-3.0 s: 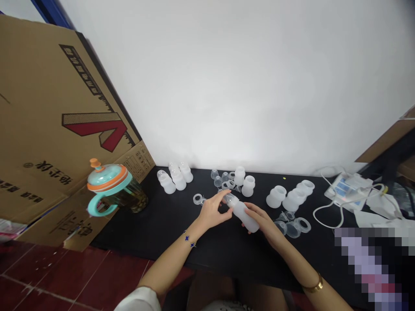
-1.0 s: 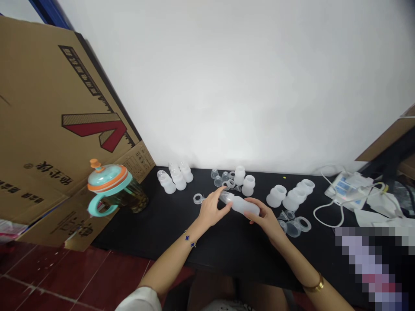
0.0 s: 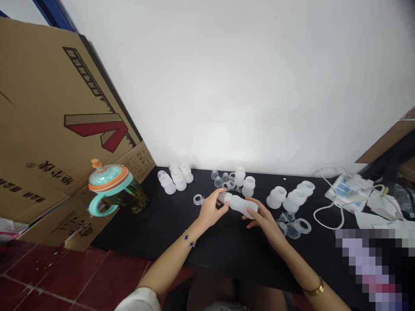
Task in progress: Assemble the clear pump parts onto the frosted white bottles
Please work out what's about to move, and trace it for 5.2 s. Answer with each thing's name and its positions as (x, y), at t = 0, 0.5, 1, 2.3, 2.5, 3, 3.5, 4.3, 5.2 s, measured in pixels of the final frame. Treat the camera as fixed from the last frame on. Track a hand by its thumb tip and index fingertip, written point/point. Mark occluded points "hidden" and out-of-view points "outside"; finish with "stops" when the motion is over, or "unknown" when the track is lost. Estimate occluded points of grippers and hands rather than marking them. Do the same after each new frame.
right hand: (247, 207)/(244, 199) (246, 214)/(247, 200) (244, 217)/(246, 203) (244, 216)/(244, 202) (244, 217)/(244, 203) (244, 213)/(244, 203) (243, 215)/(243, 204) (240, 218)/(241, 204) (242, 215)/(243, 202)

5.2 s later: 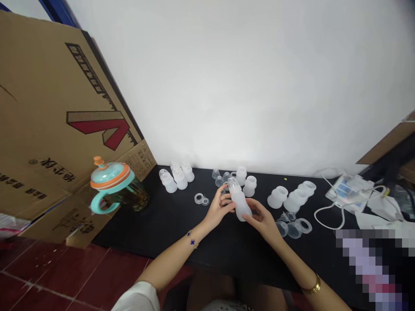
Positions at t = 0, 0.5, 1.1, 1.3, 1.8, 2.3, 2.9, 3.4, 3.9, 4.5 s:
frosted white bottle with clear cap: (239, 200) (237, 199) (230, 196) (208, 180) (197, 179) (196, 177) (192, 176) stops
left hand: (236, 204)/(228, 185) (235, 203)/(230, 187) (231, 199)/(224, 183) (210, 183)/(198, 171) (200, 182)/(194, 174) (200, 183)/(195, 184) (209, 185)/(208, 180) (206, 184)/(203, 179) (214, 190)/(213, 186) (223, 194)/(224, 188)
right hand: (244, 215)/(244, 201) (242, 217)/(243, 201) (241, 217)/(242, 201) (243, 215)/(243, 202) (244, 217)/(243, 203) (241, 223)/(237, 212) (241, 222)/(237, 213) (241, 222)/(237, 214) (241, 224)/(237, 214) (241, 226)/(236, 215)

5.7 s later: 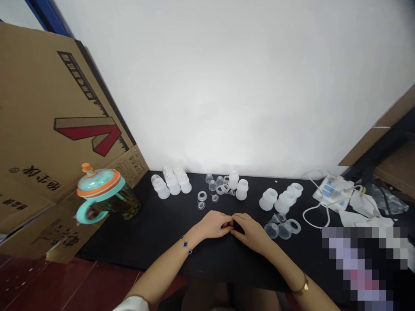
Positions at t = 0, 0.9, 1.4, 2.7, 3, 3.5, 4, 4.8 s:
clear pointed nozzle: (215, 198) (215, 198) (216, 198) (233, 211) (234, 210) (234, 210) stops
left hand: (231, 229)/(231, 228) (217, 201)/(219, 196) (215, 202)/(218, 200) (232, 212)/(235, 214) (231, 211)/(235, 215) (233, 212)/(234, 217) (233, 210)/(234, 220) (206, 199)/(205, 192)
right hand: (235, 230)/(231, 226) (234, 231)/(228, 221) (234, 231)/(229, 221) (235, 216)/(233, 208) (236, 215)/(233, 210) (238, 213)/(234, 214) (236, 216)/(233, 216) (238, 214)/(237, 217)

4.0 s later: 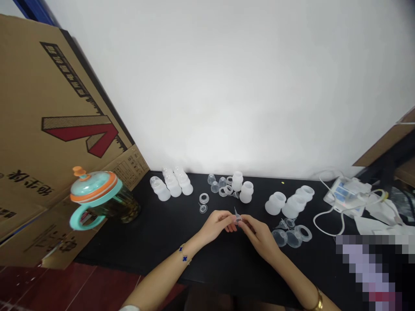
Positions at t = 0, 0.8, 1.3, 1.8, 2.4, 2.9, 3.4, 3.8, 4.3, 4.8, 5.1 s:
clear collar ring: (204, 199) (206, 198) (213, 198) (224, 207) (226, 208) (227, 209) (226, 209) (228, 210) (227, 211) (233, 217) (234, 219)
left hand: (237, 216)/(238, 226) (208, 201)/(207, 194) (214, 200)/(214, 191) (226, 211)/(228, 200) (227, 213)/(228, 202) (228, 213)/(229, 203) (228, 214)/(230, 202) (229, 216)/(231, 205) (230, 216)/(231, 204) (230, 219)/(238, 211) (235, 223)/(240, 212)
right hand: (241, 222)/(237, 222) (243, 220)/(241, 222) (243, 218)/(243, 224) (243, 219)/(244, 226) (243, 219)/(243, 226) (244, 218)/(243, 225) (246, 217)/(243, 223) (246, 217)/(240, 217) (244, 218)/(238, 219) (242, 219)/(242, 228) (242, 219)/(244, 231)

